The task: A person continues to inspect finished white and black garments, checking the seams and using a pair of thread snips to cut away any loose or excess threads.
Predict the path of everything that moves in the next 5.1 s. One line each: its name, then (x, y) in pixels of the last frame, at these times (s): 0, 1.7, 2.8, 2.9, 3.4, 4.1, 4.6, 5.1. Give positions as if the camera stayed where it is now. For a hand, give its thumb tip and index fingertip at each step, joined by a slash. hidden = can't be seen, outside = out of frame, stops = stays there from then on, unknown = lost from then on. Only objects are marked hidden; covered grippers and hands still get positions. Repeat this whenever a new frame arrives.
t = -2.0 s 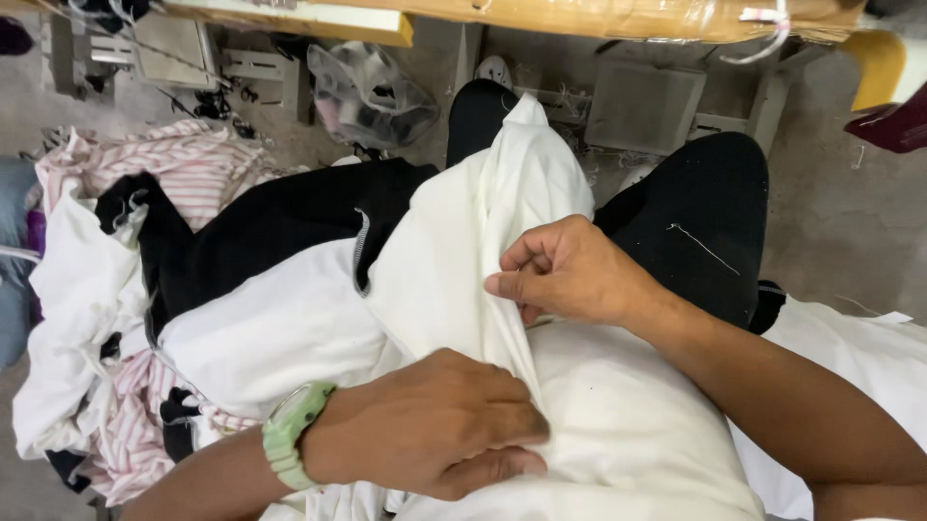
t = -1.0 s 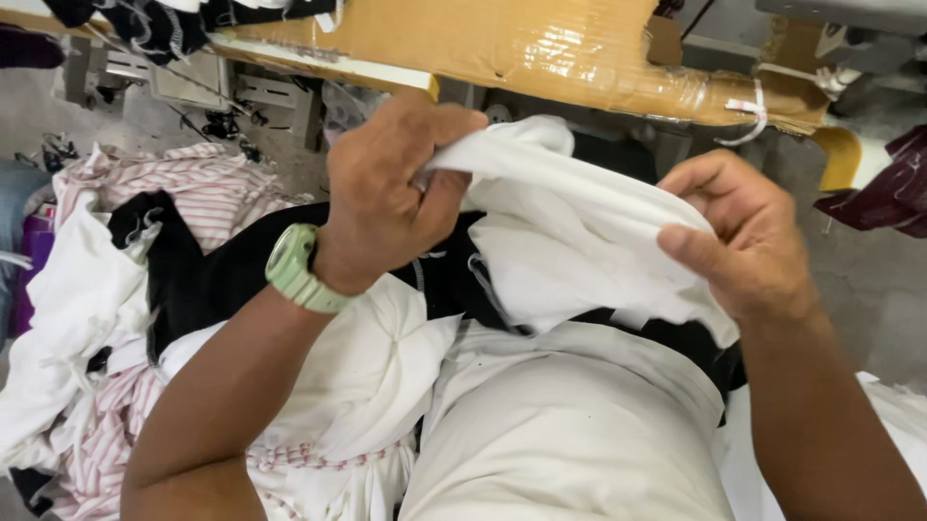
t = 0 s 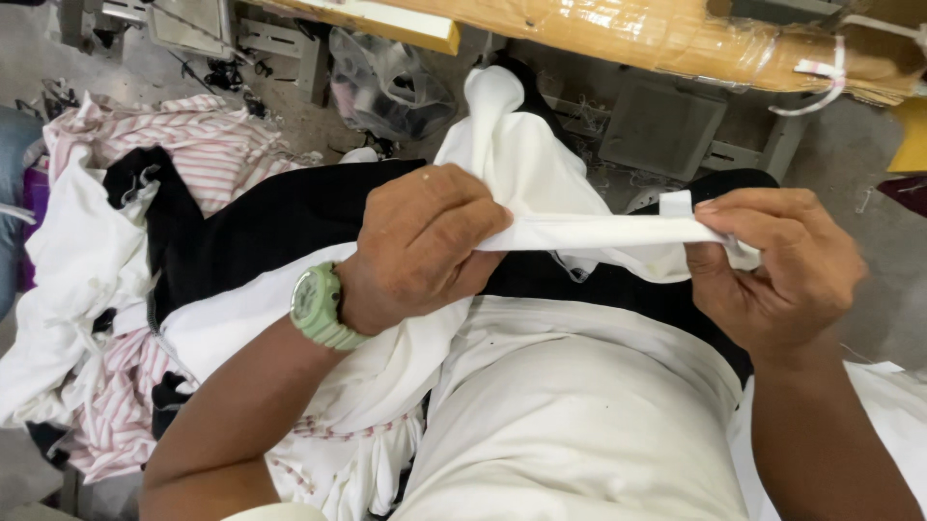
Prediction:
white garment: (543, 188) (418, 210) (407, 220) (408, 220) stops
yellow-handled thread snips: hidden (744, 244) (658, 248) (658, 248) (657, 252) (655, 254) (657, 256) (662, 257)
left hand: (508, 231)/(502, 223) (573, 232)/(593, 237) (566, 243)/(597, 224) (566, 244)/(597, 223) (566, 247)/(598, 231) (563, 242)/(597, 228) (565, 245)/(598, 232) (566, 250)/(599, 231)
right hand: (696, 238)/(709, 226) (775, 251)/(764, 228) (621, 251)/(647, 221) (620, 251)/(645, 221) (620, 249)/(630, 231) (619, 258)/(638, 232) stops

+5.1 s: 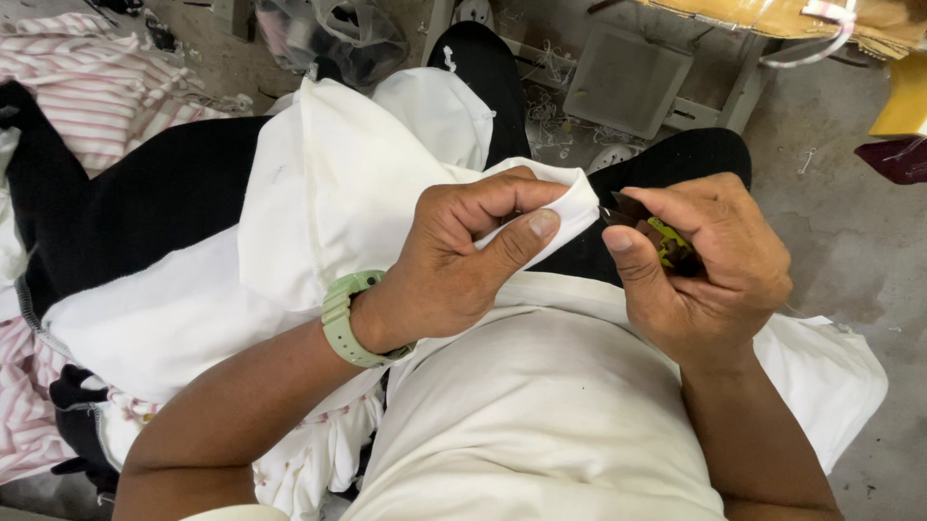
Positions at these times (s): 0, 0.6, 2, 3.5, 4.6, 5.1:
white garment: (365, 181) (364, 180) (368, 179) (379, 316) (336, 183) (337, 184)
yellow-handled thread snips: (656, 234) (654, 233) (652, 239) (631, 205) (653, 203) (639, 210)
left hand: (553, 228)/(589, 204) (555, 227)/(589, 200) (555, 228)/(587, 205) (478, 187)/(504, 177) (550, 221)/(582, 109) (552, 225)/(584, 106)
right hand: (614, 235)/(633, 203) (611, 233)/(633, 202) (609, 238)/(629, 212) (564, 226)/(582, 229) (607, 223)/(640, 160) (593, 221)/(626, 171)

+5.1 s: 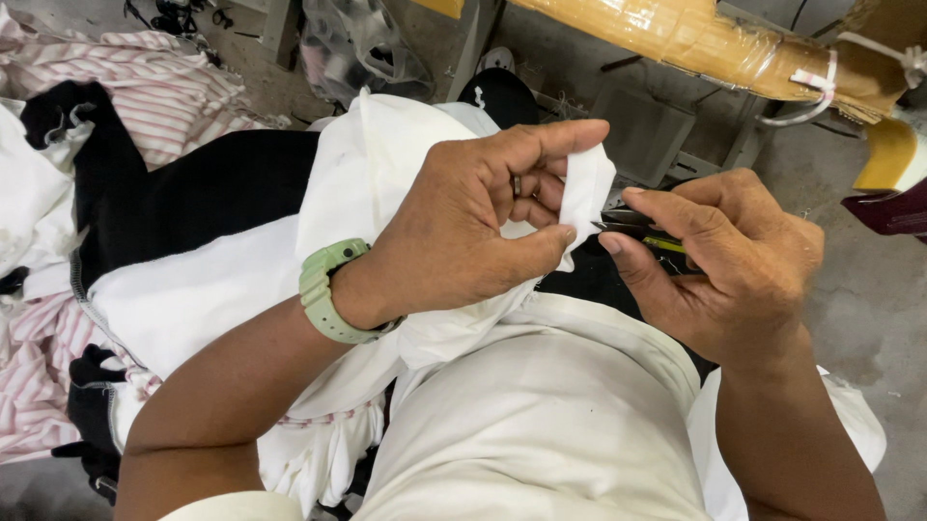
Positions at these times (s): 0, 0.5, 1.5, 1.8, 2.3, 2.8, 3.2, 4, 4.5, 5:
yellow-handled thread snips: (647, 234) (633, 266) (693, 163) (692, 158) (647, 216) (630, 219) (631, 218) (627, 222) (626, 221) (634, 213)
left hand: (571, 239)/(605, 140) (577, 227)/(594, 112) (560, 196)/(557, 213) (566, 205)/(576, 217) (555, 179)/(575, 184) (560, 186)/(580, 185) (561, 185)/(579, 187) (558, 182)/(573, 192) (560, 184)/(576, 195) (564, 211)/(578, 202)
right hand: (606, 242)/(637, 201) (552, 305)/(622, 219) (652, 172)/(637, 196) (646, 160)/(634, 186) (608, 215)/(627, 163) (589, 212)/(614, 176) (589, 212)/(611, 176) (583, 218)/(600, 187) (585, 218)/(600, 184) (587, 236)/(596, 156)

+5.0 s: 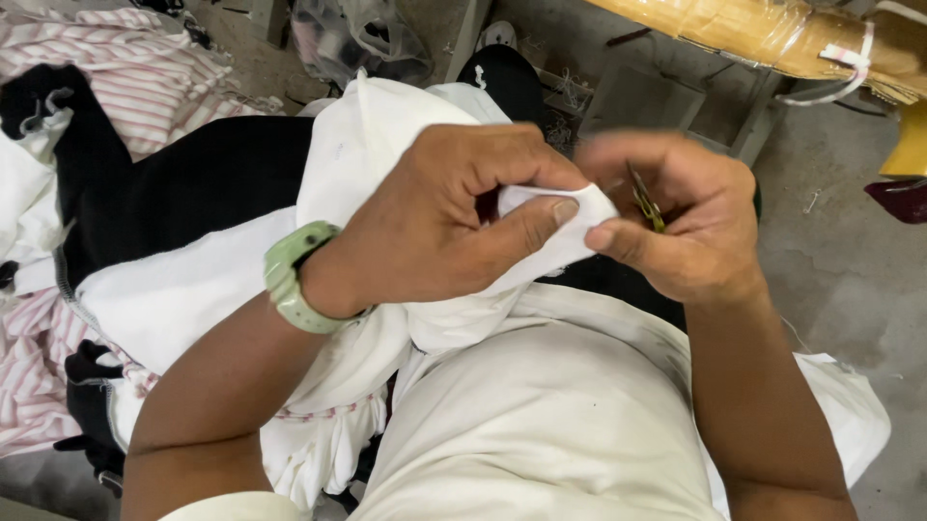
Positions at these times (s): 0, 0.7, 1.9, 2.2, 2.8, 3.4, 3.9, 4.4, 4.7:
white garment: (391, 174) (382, 179) (392, 183) (392, 183) (392, 184) (415, 181) (438, 179) (462, 175) (465, 170)
yellow-handled thread snips: (646, 204) (613, 264) (652, 212) (652, 212) (674, 208) (783, 120) (909, 155) (881, 183) (864, 201)
left hand: (572, 205)/(587, 194) (571, 199)/(584, 123) (559, 224)/(599, 150) (560, 226)/(601, 153) (562, 229)/(603, 157) (551, 262)/(622, 162) (563, 273)/(628, 165) (557, 287)/(626, 177) (555, 290)/(633, 183)
right hand: (595, 230)/(606, 141) (551, 277)/(590, 219) (610, 218)/(634, 178) (609, 218)/(635, 184) (625, 214)/(648, 183) (752, 127)/(784, 111) outside/(891, 187) outside outside/(926, 185)

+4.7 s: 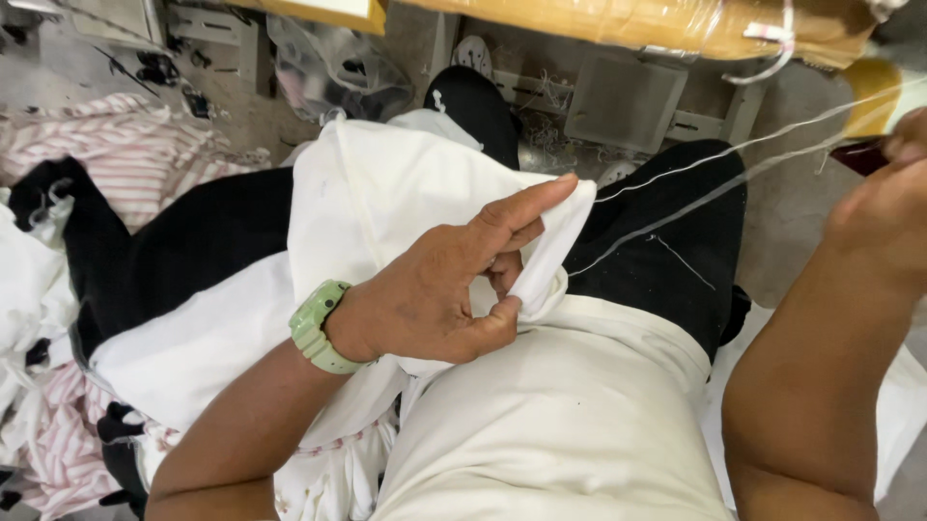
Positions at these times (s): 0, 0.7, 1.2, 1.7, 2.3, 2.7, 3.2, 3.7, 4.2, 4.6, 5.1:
white garment: (406, 210) (369, 296) (438, 259) (438, 250) (430, 269) (448, 260) (423, 235) (451, 225) (436, 229) stops
yellow-handled thread snips: (829, 172) (803, 209) (616, 189) (611, 164) (600, 210) (631, 161) (649, 157) (647, 151) (635, 151) (612, 160) (631, 144)
left hand: (517, 308)/(559, 201) (462, 179)/outside (432, 210)/(400, 39) (374, 153)/(381, 106) (459, 202)/(449, 235) (468, 192)/(467, 217) (501, 220)/(513, 219) (467, 240)/(467, 242) (509, 214)/(531, 207) (505, 188)/(492, 233) (501, 223)/(510, 216)
right hand: outside/(911, 140) (702, 231)/(765, 165) (537, 191)/(554, 147) (549, 154)/(541, 146) (543, 234)/(555, 234) (575, 212)/(573, 202) (566, 189)/(588, 173) (569, 180)/(589, 169) (556, 184)/(582, 177) (536, 184)/(557, 176) (556, 174)/(577, 166)

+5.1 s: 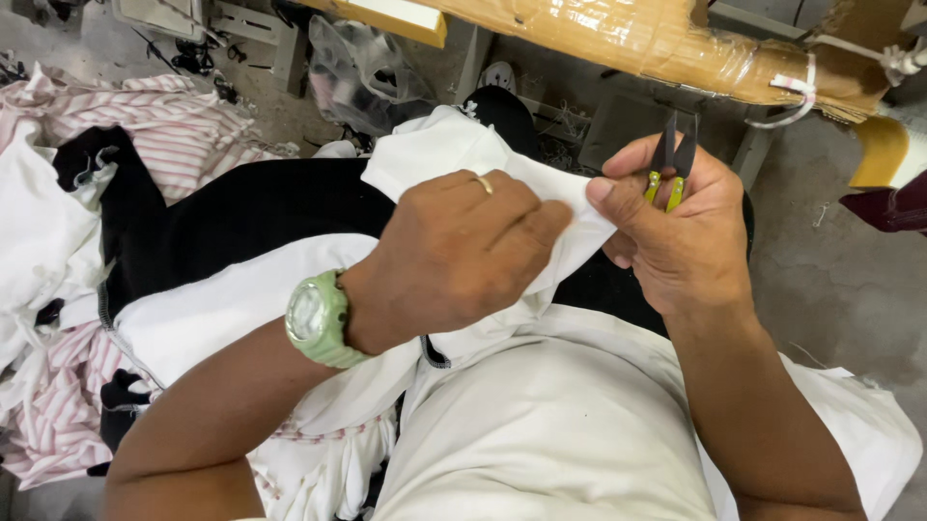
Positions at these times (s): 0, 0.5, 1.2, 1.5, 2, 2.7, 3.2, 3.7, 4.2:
white garment: (478, 224) (481, 249) (476, 238) (508, 245) (472, 228) (485, 234) (478, 263) (469, 297) (505, 237)
yellow-handled thread snips: (671, 168) (641, 158) (658, 169) (660, 166) (664, 177) (670, 183) (688, 235) (664, 295) (695, 340)
left hand: (554, 223)/(561, 218) (571, 194)/(554, 214) (571, 217)/(567, 227) (508, 218)/(519, 218) (548, 233)/(555, 238) (334, 151)/(339, 154) (560, 280)/(585, 252) (553, 286)/(521, 286) (520, 236)/(521, 244)
right hand: (597, 189)/(617, 184) (578, 184)/(592, 179) (590, 192)/(607, 188) (595, 193)/(610, 186) (595, 199)/(610, 192) (601, 213)/(601, 193) (616, 246)/(617, 234) (584, 308)/(608, 292) (693, 278)/(690, 283)

